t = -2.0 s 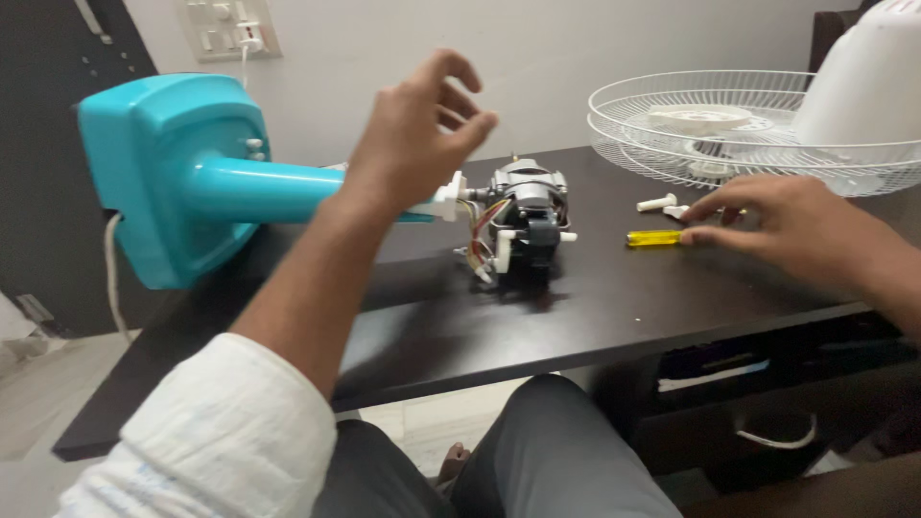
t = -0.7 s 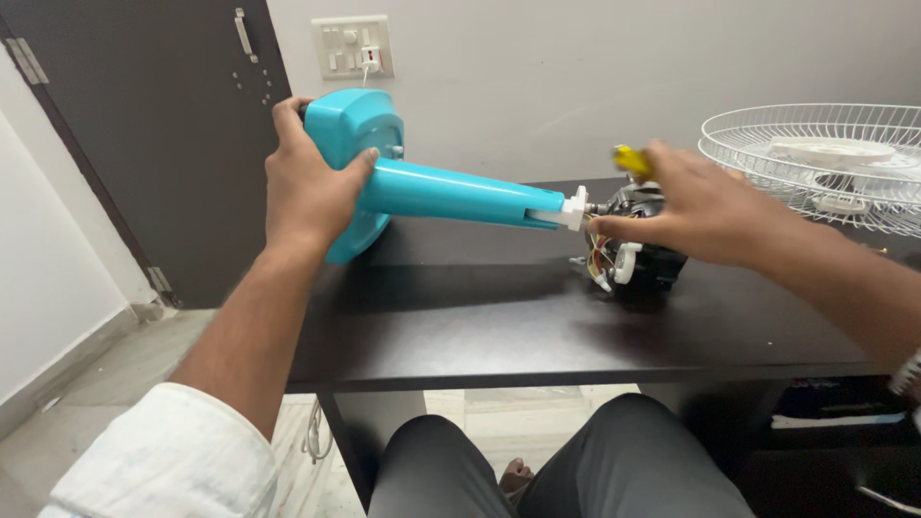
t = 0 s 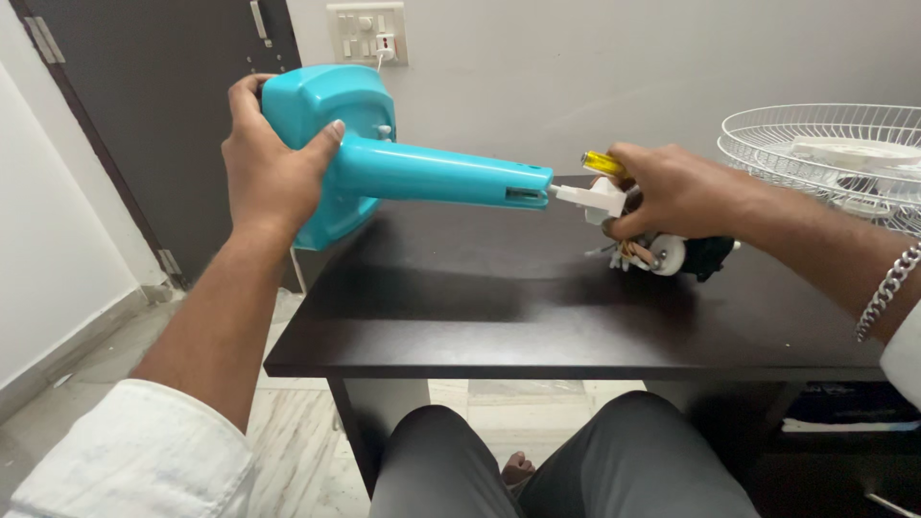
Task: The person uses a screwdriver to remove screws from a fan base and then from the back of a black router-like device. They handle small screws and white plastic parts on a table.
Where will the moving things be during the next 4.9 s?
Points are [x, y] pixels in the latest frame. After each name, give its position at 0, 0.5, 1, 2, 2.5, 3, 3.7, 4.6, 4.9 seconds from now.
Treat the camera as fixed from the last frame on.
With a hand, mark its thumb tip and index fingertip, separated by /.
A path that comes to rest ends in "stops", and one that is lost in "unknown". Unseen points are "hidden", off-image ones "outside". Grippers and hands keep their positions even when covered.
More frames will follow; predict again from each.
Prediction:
turquoise fan base with black underside: [357, 161] [354, 147] [381, 168] [464, 228] [466, 228] [468, 225] [465, 247] [574, 239] [613, 235]
yellow screwdriver: [607, 165] [600, 173] [615, 179] [661, 193] [603, 237] [646, 221] [749, 228] [756, 197] hidden
metal fan motor with white bracket: [669, 233] [641, 213] [603, 199] [609, 205] stops
bundled white power cord: [320, 425] [320, 425] [320, 425] [320, 425] [287, 398] [310, 397] [739, 345] [794, 268] [797, 272]
left hand: [340, 127]/[275, 84] [340, 110]/[265, 55] [374, 136]/[301, 86] [388, 315]/[346, 192] [296, 395]/[315, 367] [338, 353]/[344, 321] [562, 122]/[550, 77] [507, 213]/[501, 127] [536, 222]/[526, 135]
right hand: [603, 236]/[609, 183] [601, 233]/[578, 182] [620, 234]/[588, 171] [616, 235]/[661, 213] [582, 316]/[604, 243] [615, 280]/[639, 243] [745, 253]/[688, 279] [706, 223]/[735, 259] [701, 224]/[695, 223]

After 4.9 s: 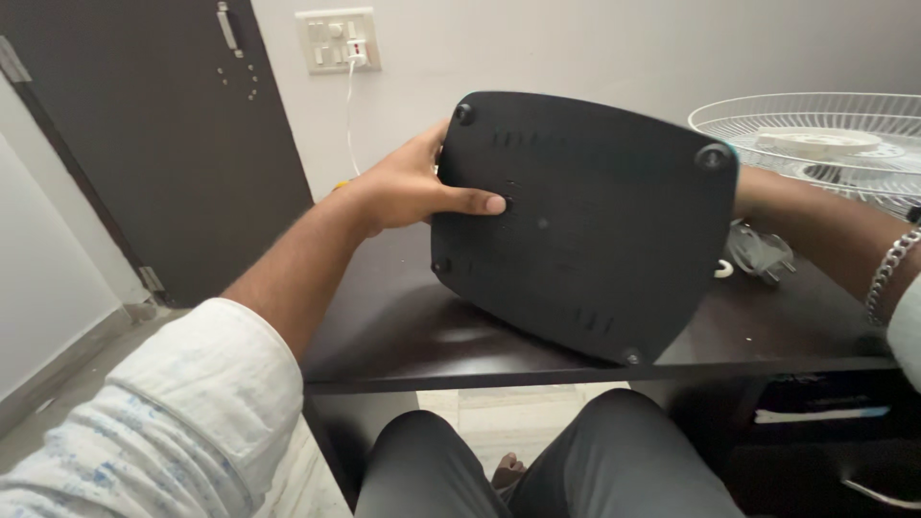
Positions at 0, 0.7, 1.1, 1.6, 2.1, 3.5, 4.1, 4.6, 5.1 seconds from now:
turquoise fan base with black underside: [578, 223] [545, 188] [551, 187] [547, 188] [557, 184] [551, 173] [542, 188] [557, 167] [562, 177]
yellow screwdriver: hidden hidden hidden [664, 106] [676, 131] [684, 132] [560, 147] [505, 219] [537, 188]
metal fan motor with white bracket: [569, 192] [569, 192] [569, 192] [409, 188] [423, 187] hidden hidden hidden hidden
bundled white power cord: [757, 250] [684, 234] stops
small black rubber foot with screw: [463, 112] [447, 113] [449, 117] [441, 116] [464, 110] [459, 107] [463, 123] stops
left hand: [500, 212]/[489, 130] [492, 192]/[436, 146] [417, 147]/[412, 144] [432, 214]/[424, 171] [439, 219]/[427, 159] [489, 193]/[475, 143] [480, 140]/[486, 113] [475, 139]/[486, 119] [471, 134]/[486, 123]
right hand: [668, 209]/[664, 209] [626, 181]/[619, 198] [628, 201]/[625, 206] [718, 102]/[611, 125] [630, 167]/[638, 132] [653, 115]/[669, 121] [523, 155]/[553, 131] [484, 241]/[487, 206] [519, 202]/[512, 182]

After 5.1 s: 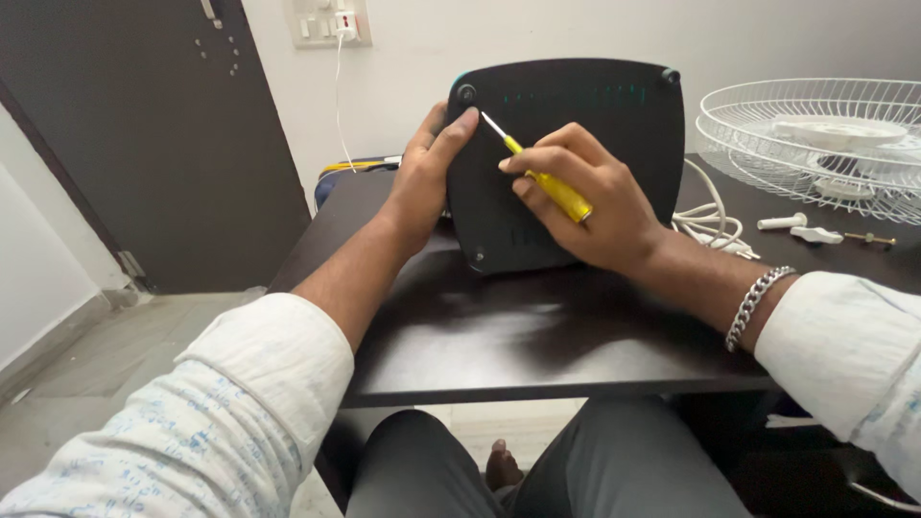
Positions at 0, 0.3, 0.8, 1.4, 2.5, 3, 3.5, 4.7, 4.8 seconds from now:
yellow screwdriver: [541, 173] [550, 173] [551, 180] [544, 132] [552, 99] [541, 95] [536, 103] [521, 76] [520, 81]
left hand: [469, 115]/[484, 104] [445, 107]/[473, 110] [460, 111]/[461, 104] [472, 119]/[460, 64] [484, 107]/[480, 75] [480, 103]/[478, 77] [481, 107]/[479, 78] [477, 101]/[482, 87] [477, 102]/[480, 85]
right hand: [522, 188]/[515, 166] [530, 187]/[530, 164] [543, 189]/[533, 171] [540, 136]/[562, 124] [537, 77]/[546, 74] [515, 88]/[519, 85] [523, 107]/[513, 86] [491, 92]/[533, 56] [491, 100]/[537, 61]

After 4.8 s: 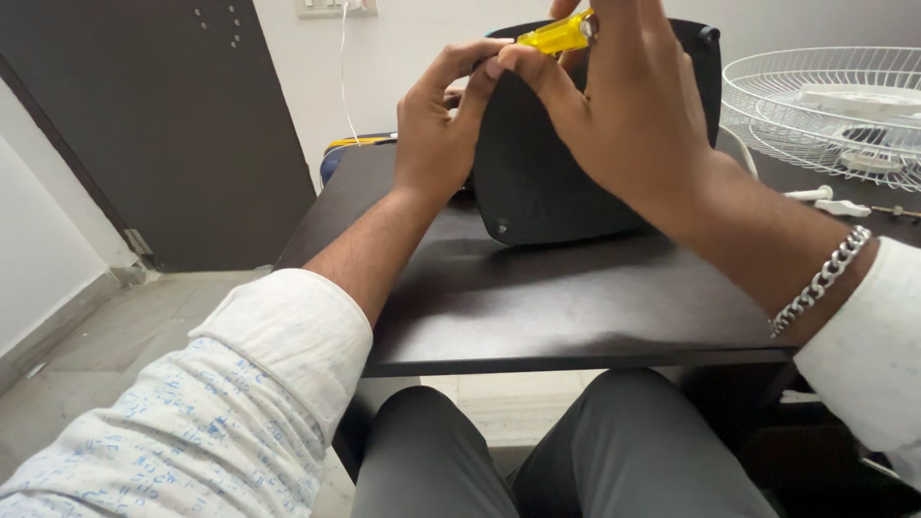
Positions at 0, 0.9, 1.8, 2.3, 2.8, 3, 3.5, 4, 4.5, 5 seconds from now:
yellow screwdriver: [550, 36] [520, 52] [500, 55] [506, 58] [503, 38] [502, 51] [500, 55] [498, 58] [516, 33] [508, 59]
left hand: [497, 65]/[500, 46] [489, 65]/[496, 47] [472, 78]/[476, 65] [477, 80]/[478, 61] [478, 75]/[480, 62] [474, 77]/[478, 63] [474, 78]/[481, 56] [475, 72]/[477, 66] [483, 71]/[482, 63] [479, 75]/[486, 53]
right hand: [516, 59]/[570, 12] [502, 64]/[521, 35] [492, 69]/[472, 1] [475, 81]/[482, 18] [505, 53]/outside [488, 78]/outside [488, 89]/[464, 46] [507, 74]/[480, 38] [506, 53]/outside [499, 83]/[488, 23]

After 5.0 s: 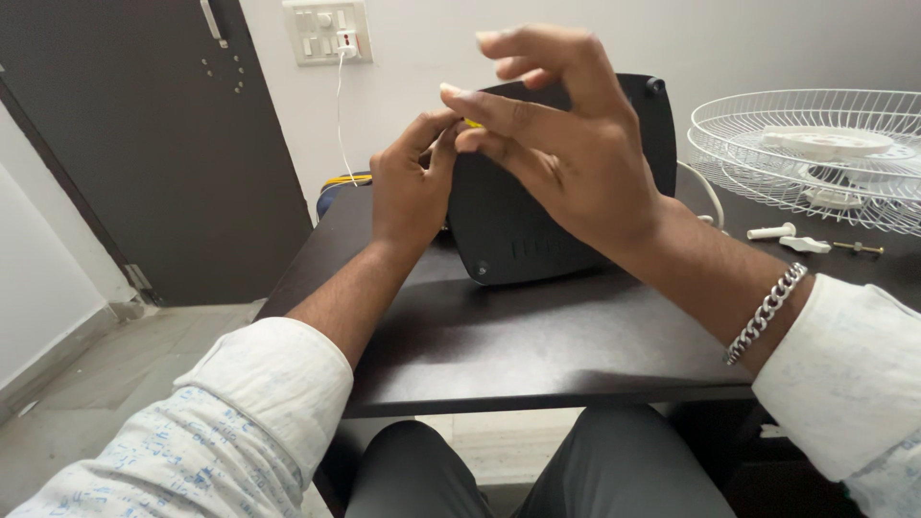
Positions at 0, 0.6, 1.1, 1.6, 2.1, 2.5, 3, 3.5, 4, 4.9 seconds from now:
yellow screwdriver: [473, 124] [471, 112] [475, 118] [470, 115] [470, 121] [473, 106] [476, 108] [486, 102] [493, 95] [538, 95]
left hand: [456, 126]/[462, 107] [458, 122]/[460, 111] [457, 122]/[459, 112] [460, 122]/[462, 109] [459, 120]/[461, 107] [464, 122]/[461, 111] [465, 123]/[459, 97] [468, 128]/[459, 100] [475, 125]/[457, 104] [475, 121]/[469, 94]
right hand: [467, 143]/[454, 95] [474, 121]/[459, 83] [472, 131]/[459, 86] [468, 126]/[455, 86] [470, 128]/[457, 88] [487, 115]/[466, 81] [489, 115]/[472, 86] [509, 104]/[486, 74] [492, 108]/[494, 56] [490, 113]/[491, 99]

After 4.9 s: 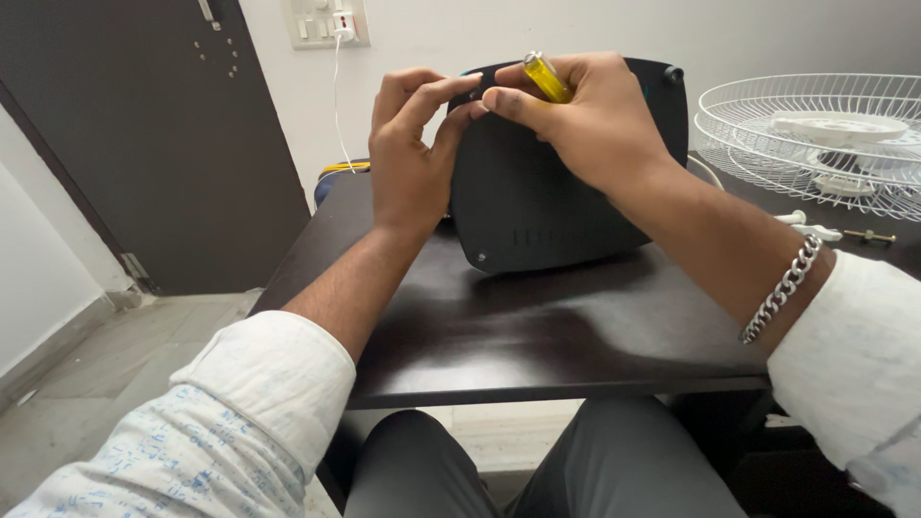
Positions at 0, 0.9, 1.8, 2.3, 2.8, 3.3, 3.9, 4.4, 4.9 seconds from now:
yellow screwdriver: [547, 79] [539, 130] [441, 288] [440, 312] [448, 308] [624, 179] [738, 127] [605, 221] [541, 280]
small black rubber foot with screw: [475, 94] [477, 141] [348, 268] [367, 274] [373, 277] [373, 277] hidden hidden hidden
left hand: [479, 107]/[473, 78] [484, 165]/[479, 119] [353, 274]/[354, 264] [368, 272]/[379, 260] [362, 260]/[359, 238] [411, 202]/[379, 162] [468, 163]/[441, 117] [463, 217]/[444, 152] [483, 221]/[460, 170]
right hand: [495, 98]/[497, 83] [496, 145]/[488, 131] [407, 312]/[422, 281] [426, 329]/[422, 300] [430, 323]/[426, 292] [587, 160]/[573, 166] [705, 116]/[725, 102] [578, 226]/[592, 204] [522, 288]/[543, 265]

